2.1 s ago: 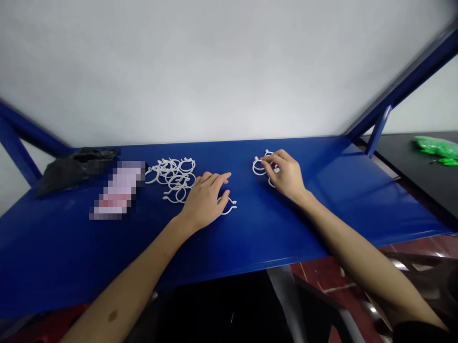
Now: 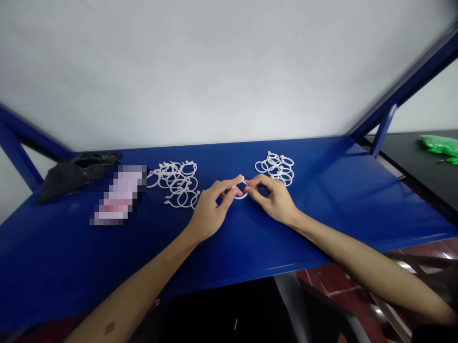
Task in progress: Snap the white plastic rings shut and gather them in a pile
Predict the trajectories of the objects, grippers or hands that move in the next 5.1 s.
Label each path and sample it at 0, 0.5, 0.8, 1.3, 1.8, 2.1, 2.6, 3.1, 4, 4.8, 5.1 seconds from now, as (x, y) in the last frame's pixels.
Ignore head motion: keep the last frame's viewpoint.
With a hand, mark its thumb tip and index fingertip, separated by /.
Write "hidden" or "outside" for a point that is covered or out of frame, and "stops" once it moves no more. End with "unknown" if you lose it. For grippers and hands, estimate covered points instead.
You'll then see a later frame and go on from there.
white plastic snap ring: (240, 190) (245, 186) (277, 167) hidden hidden hidden hidden hidden hidden hidden hidden
white plastic snap ring: hidden hidden hidden hidden (192, 172) (199, 166) (241, 194) (243, 203) (296, 165) stops
white plastic snap ring: hidden hidden hidden hidden hidden hidden (198, 171) (198, 171) (198, 172) (238, 188) (240, 192)
left hand: (235, 190)/(241, 178) (237, 191)/(245, 178) (205, 168)/(211, 161) (184, 164)/(190, 161) (197, 175)/(194, 178) (200, 171)/(200, 172) (234, 190)/(238, 186) (234, 201)/(241, 205) (205, 178)/(203, 176) (241, 200)/(241, 203) (233, 190)/(237, 185)
right hand: (246, 188)/(247, 189) (254, 182)/(252, 186) (276, 163)/(272, 163) (273, 164)/(271, 163) (271, 165)/(266, 164) (266, 169)/(262, 169) (247, 193)/(244, 192) (246, 205)/(243, 210) (296, 162)/(294, 162) (242, 194)/(242, 194) (247, 193)/(245, 194)

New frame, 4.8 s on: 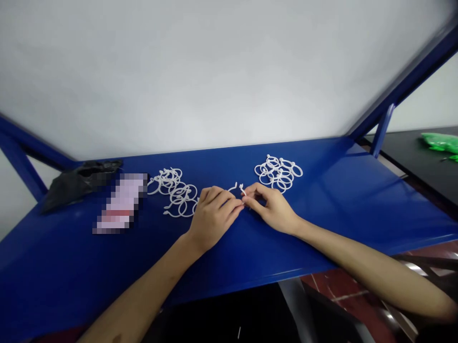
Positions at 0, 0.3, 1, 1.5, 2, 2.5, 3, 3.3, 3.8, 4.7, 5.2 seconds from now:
white plastic snap ring: (237, 193) (239, 197) (242, 203) (300, 176) (300, 181) (300, 181) (300, 181) (300, 181) hidden hidden hidden
white plastic snap ring: (203, 207) (203, 207) (203, 207) (203, 207) (205, 206) (238, 206) (240, 205) (245, 201) (287, 162) hidden hidden
white plastic snap ring: hidden hidden hidden hidden hidden hidden hidden hidden hidden (188, 181) (223, 194)
left hand: (241, 205)/(242, 208) (233, 195)/(236, 189) (236, 200)/(238, 202) (200, 206)/(210, 199) (206, 198)/(208, 202) (236, 199)/(237, 187) (235, 201)/(236, 205) (239, 200)/(239, 201) (194, 189)/(199, 186) (199, 180)/(199, 175) (221, 183)/(222, 179)
right hand: (242, 199)/(242, 199) (246, 197)/(245, 198) (246, 206)/(239, 203) (300, 168)/(294, 171) (297, 166)/(292, 165) (242, 205)/(242, 201) (247, 204)/(247, 208) (250, 197)/(246, 200) (290, 158)/(287, 157) (256, 166)/(253, 166) (230, 193)/(230, 191)

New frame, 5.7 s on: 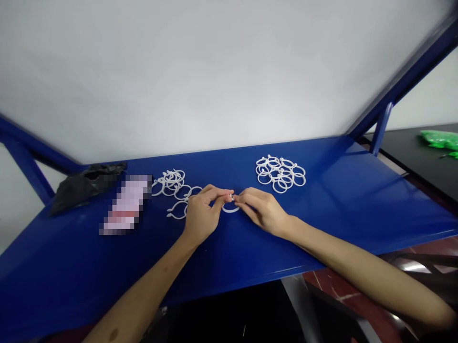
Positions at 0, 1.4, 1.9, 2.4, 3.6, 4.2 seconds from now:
white plastic snap ring: (230, 203) (281, 164) hidden hidden hidden hidden
white plastic snap ring: (195, 210) (195, 210) (195, 210) (199, 205) (229, 201) (232, 200)
left hand: (229, 193)/(234, 194) (187, 179)/(190, 172) (193, 191)/(198, 187) (200, 201)/(205, 205) (222, 191)/(229, 182) (224, 190)/(231, 184)
right hand: (238, 204)/(235, 208) (276, 158)/(274, 158) (254, 178)/(251, 177) (250, 182)/(247, 182) (238, 203)/(235, 207) (240, 201)/(236, 205)

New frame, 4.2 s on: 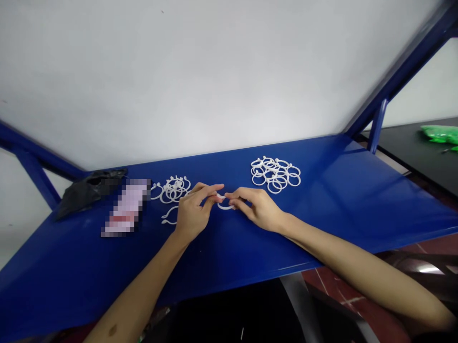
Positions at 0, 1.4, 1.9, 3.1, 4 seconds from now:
white plastic snap ring: hidden (227, 202) (222, 198) (260, 172) hidden
white plastic snap ring: hidden (181, 195) (181, 195) hidden (216, 195)
left hand: (218, 191)/(225, 185) (225, 196)/(230, 196) (224, 191)/(225, 189) (207, 184)/(207, 173) (213, 186)/(211, 179)
right hand: (233, 201)/(229, 206) (229, 204)/(227, 193) (231, 200)/(230, 200) (256, 172)/(252, 176) (243, 192)/(241, 182)

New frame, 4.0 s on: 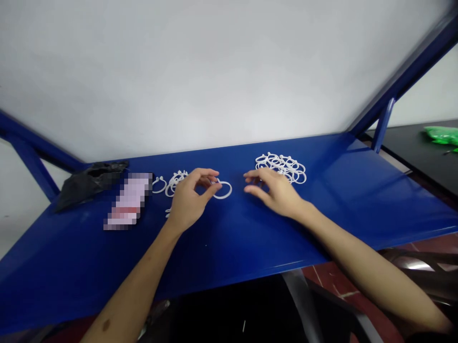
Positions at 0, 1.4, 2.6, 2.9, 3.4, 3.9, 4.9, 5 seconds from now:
white plastic snap ring: (223, 190) (239, 191) hidden hidden hidden hidden hidden hidden
white plastic snap ring: hidden hidden (210, 183) (227, 195) (233, 192) (244, 183) (234, 196) (236, 192)
white plastic snap ring: hidden hidden (206, 183) (225, 196) (215, 197) stops
white plastic snap ring: hidden hidden (202, 173) (224, 182) (221, 186) (207, 190) hidden hidden
left hand: (219, 181)/(217, 173) (232, 189)/(231, 175) (193, 171)/(200, 165) (216, 179)/(222, 175) (214, 183)/(218, 176) (201, 179)/(209, 174) (226, 189)/(229, 181) (228, 188)/(230, 177)
right hand: (248, 187)/(246, 177) (242, 188)/(239, 190) (251, 181)/(247, 178) (235, 197)/(234, 188) (240, 193)/(237, 187) (249, 186)/(242, 175) (239, 195)/(234, 198) (241, 190)/(234, 192)

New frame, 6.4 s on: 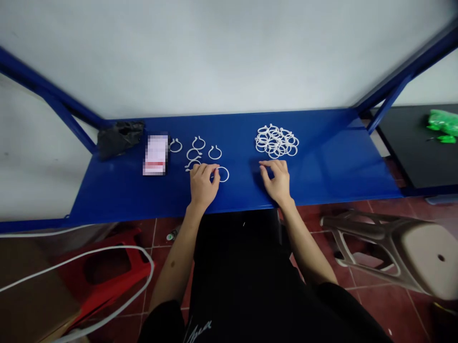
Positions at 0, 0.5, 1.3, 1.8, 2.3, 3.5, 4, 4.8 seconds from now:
white plastic snap ring: (222, 174) (236, 160) (234, 160) (236, 161) (272, 137) hidden hidden hidden
white plastic snap ring: (215, 152) (215, 152) (215, 152) (215, 152) (217, 152) (234, 154) (251, 142) hidden
white plastic snap ring: (198, 143) (198, 143) (198, 143) (198, 143) (198, 143) (198, 143) (199, 143) (229, 148)
left hand: (216, 170)/(220, 167) (237, 155)/(239, 151) (232, 157)/(233, 151) (234, 159)/(238, 153) (222, 153)/(220, 145) (231, 152)/(232, 151) (216, 149)/(216, 142) (230, 153)/(232, 153)
right hand: (262, 167)/(259, 164) (241, 160)/(244, 155) (240, 162)/(236, 162) (242, 164)/(237, 165) (267, 136)/(263, 135) (237, 155)/(235, 156) (253, 143)/(249, 144) (260, 146)/(258, 141)

